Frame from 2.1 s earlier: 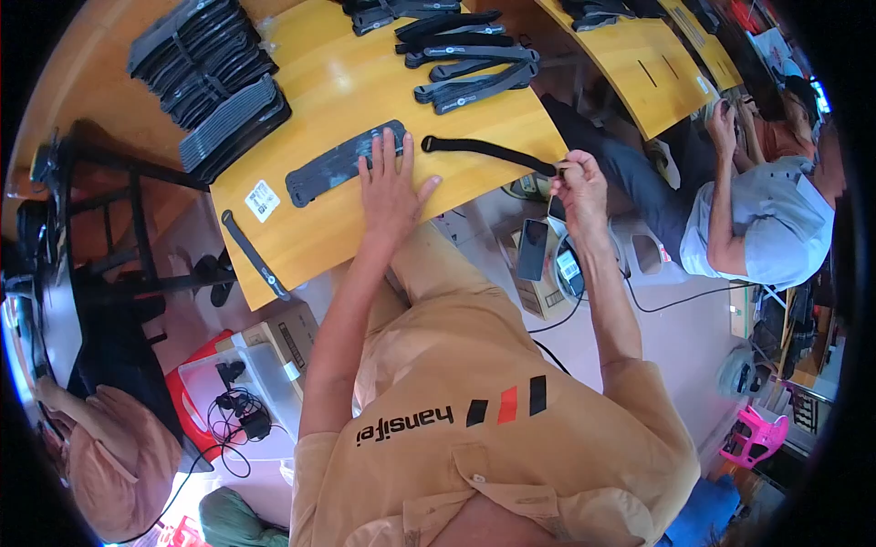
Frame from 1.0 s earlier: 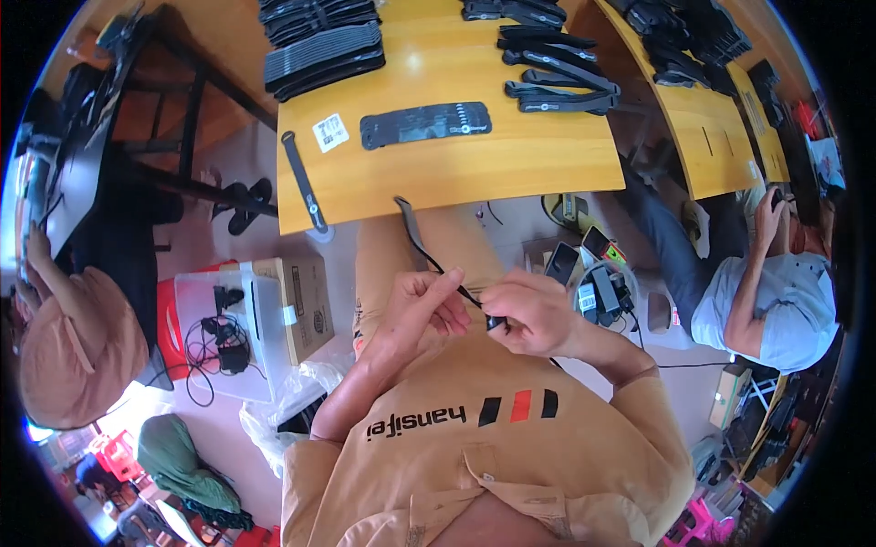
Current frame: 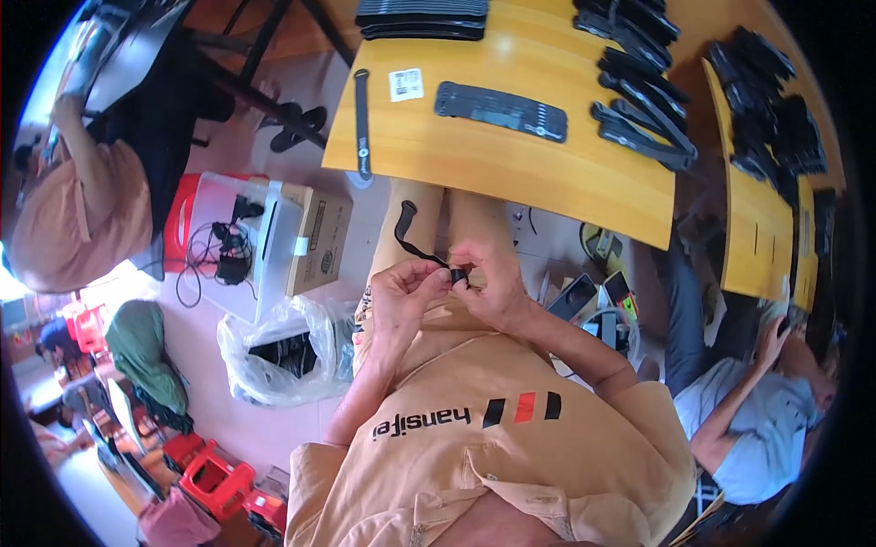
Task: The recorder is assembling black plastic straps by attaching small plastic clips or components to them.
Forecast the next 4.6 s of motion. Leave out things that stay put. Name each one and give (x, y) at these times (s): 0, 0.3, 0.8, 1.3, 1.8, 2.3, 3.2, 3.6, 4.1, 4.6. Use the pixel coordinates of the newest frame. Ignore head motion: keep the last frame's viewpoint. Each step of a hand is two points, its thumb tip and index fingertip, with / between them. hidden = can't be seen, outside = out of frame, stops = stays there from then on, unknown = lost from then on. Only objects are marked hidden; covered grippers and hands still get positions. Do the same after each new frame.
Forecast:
black hook-and-loop strap with white logo: (422, 254) (393, 259) (406, 236) (451, 243) (469, 244) (457, 235) (459, 229) (463, 237) (484, 249) (494, 261)
black hook-and-loop strap with white logo: (418, 253) (389, 257) (405, 233) (451, 240) (468, 241) (456, 231) (457, 227) (461, 235) (483, 246) (495, 264)
left hand: (440, 273)/(441, 268) (414, 274)/(418, 271) (414, 268)/(422, 267) (447, 264)/(450, 273) (465, 267)/(468, 269) (468, 264)/(468, 272) (482, 251)/(477, 258) (481, 266)/(477, 271) (482, 255)/(478, 267) (488, 254)/(485, 267)
right hand: (456, 275)/(456, 247) (427, 278)/(420, 252) (423, 282)/(411, 256) (465, 276)/(462, 252) (481, 286)/(481, 261) (474, 286)/(486, 276) (489, 263)/(489, 258) (493, 279)/(494, 275) (497, 273)/(488, 282) (513, 264)/(503, 282)

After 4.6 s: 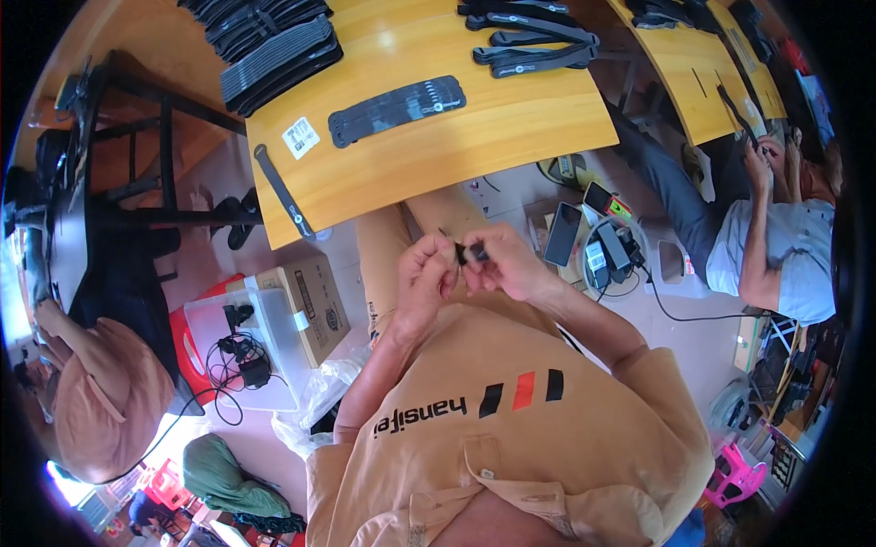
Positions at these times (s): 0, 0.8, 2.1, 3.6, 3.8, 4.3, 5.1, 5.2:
black hook-and-loop strap with white logo: (456, 252) (442, 235) (426, 243) (460, 244) (459, 248) (454, 235) (464, 228) (461, 225)
black hook-and-loop strap with white logo: (458, 253) (437, 234) (420, 243) (458, 244) (457, 249) (451, 236) (465, 225) (461, 223)
left hand: (448, 248)/(452, 261) (450, 245)/(451, 267) (452, 262)/(457, 270) (461, 248)/(462, 266) (455, 242)/(455, 263) (448, 233)/(450, 261) (456, 227)/(458, 253) (460, 226)/(463, 251)
right hand: (474, 244)/(475, 265) (470, 260)/(463, 272) (472, 265)/(471, 265) (469, 239)/(470, 260) (469, 239)/(466, 257) (463, 244)/(462, 264) (470, 238)/(476, 259) (469, 235)/(477, 256)

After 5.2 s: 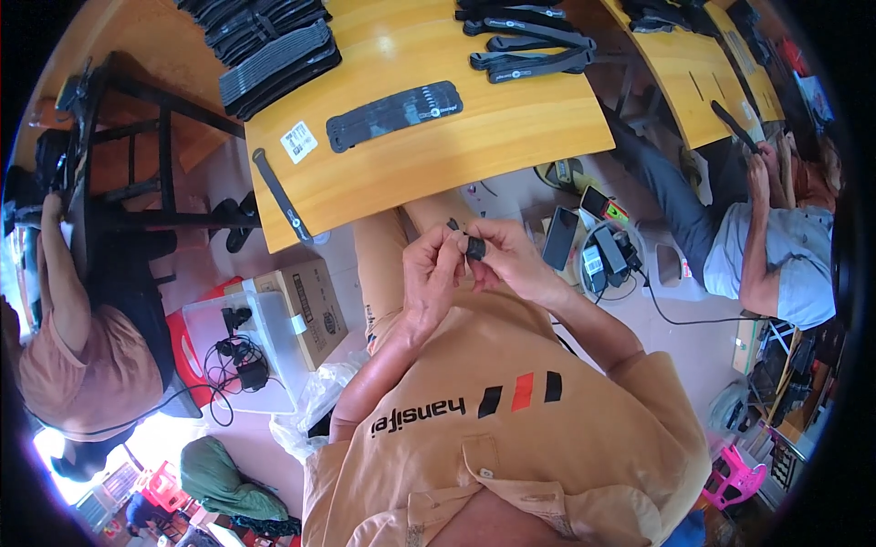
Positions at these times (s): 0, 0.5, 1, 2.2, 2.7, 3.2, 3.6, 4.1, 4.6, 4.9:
black hook-and-loop strap with white logo: (456, 228) (444, 225) (218, 321) (246, 307) (280, 261) (355, 198) (399, 150) (416, 200) (418, 186) (414, 185)
black hook-and-loop strap with white logo: (454, 226) (475, 220) (697, 169) (572, 129) stops
left hand: (455, 229)/(458, 254) (357, 232)/(354, 259) (130, 366)/(139, 373) (170, 334)/(181, 341) (214, 265)/(227, 295) (274, 221)/(305, 193) (377, 221)/(373, 202) (378, 233)/(386, 236) (364, 217)/(367, 214) (358, 213)/(360, 206)
right hand: (464, 238)/(472, 259) (567, 188)/(539, 204) (665, 195)/(666, 216) (535, 147)/(544, 147) (452, 158)/(432, 145) (352, 199)/(339, 194) (404, 151)/(390, 142) (471, 165)/(461, 161) (485, 159)/(480, 151) (488, 153)/(482, 149)

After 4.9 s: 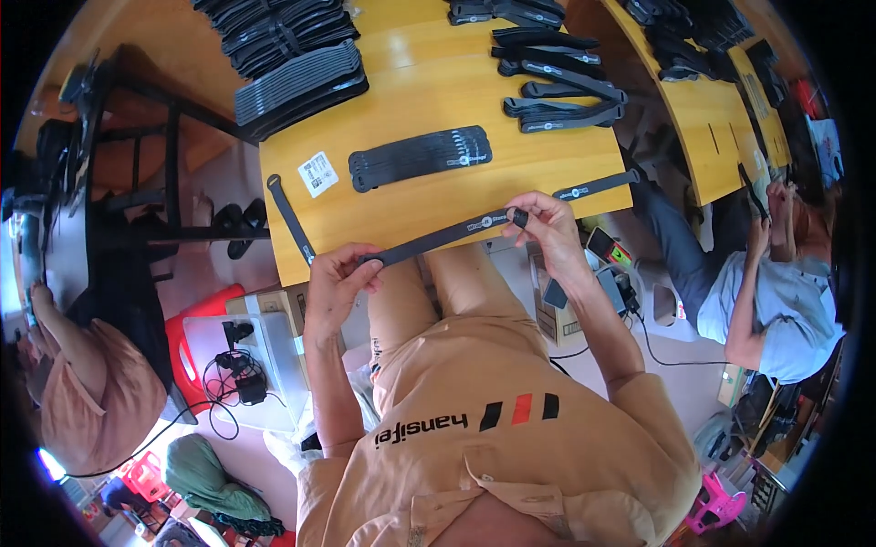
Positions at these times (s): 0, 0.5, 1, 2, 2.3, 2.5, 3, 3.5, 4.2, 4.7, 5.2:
black hook-and-loop strap with white logo: (438, 238) (431, 197) (428, 175) (424, 175) (425, 175) (424, 174) (423, 174) (424, 173) (424, 174) (422, 171) (418, 168)
left hand: (379, 261)/(381, 252) (366, 209)/(366, 206) (368, 187)/(364, 189) (363, 185)/(361, 189) (362, 184)/(360, 188) (361, 183)/(359, 187) (362, 182)/(359, 187) (363, 182)/(360, 187) (362, 182)/(354, 184) (354, 183)/(350, 182) (428, 195)/(395, 156)
right hand: (514, 211)/(508, 206) (504, 183)/(497, 182) (498, 162)/(497, 160) (500, 166)/(494, 158) (500, 164)/(495, 157) (500, 165)/(495, 158) (500, 166)/(496, 157) (501, 161)/(497, 153) (497, 163)/(496, 154) (498, 158)/(496, 150) (467, 175)/(467, 134)

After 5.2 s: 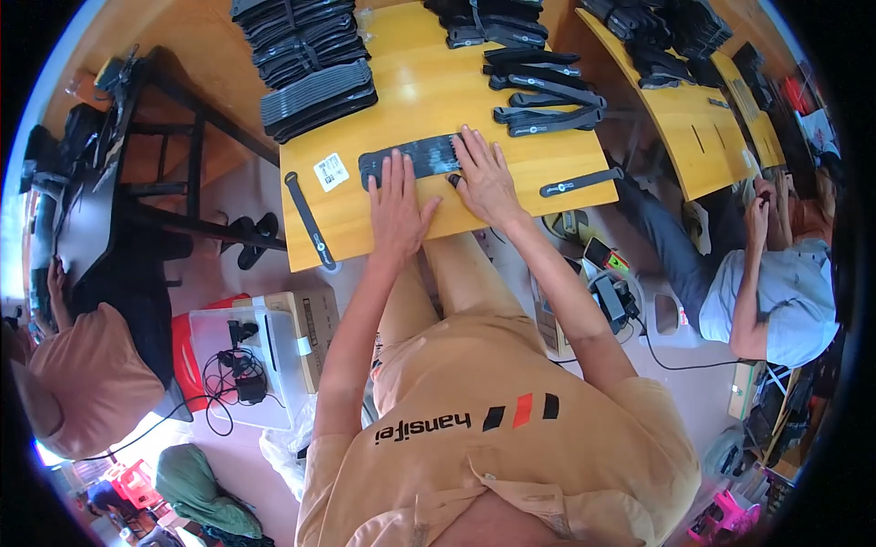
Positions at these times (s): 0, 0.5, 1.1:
left hand: (428, 194)/(398, 158) (423, 194)/(378, 163) (418, 249)/(403, 225)

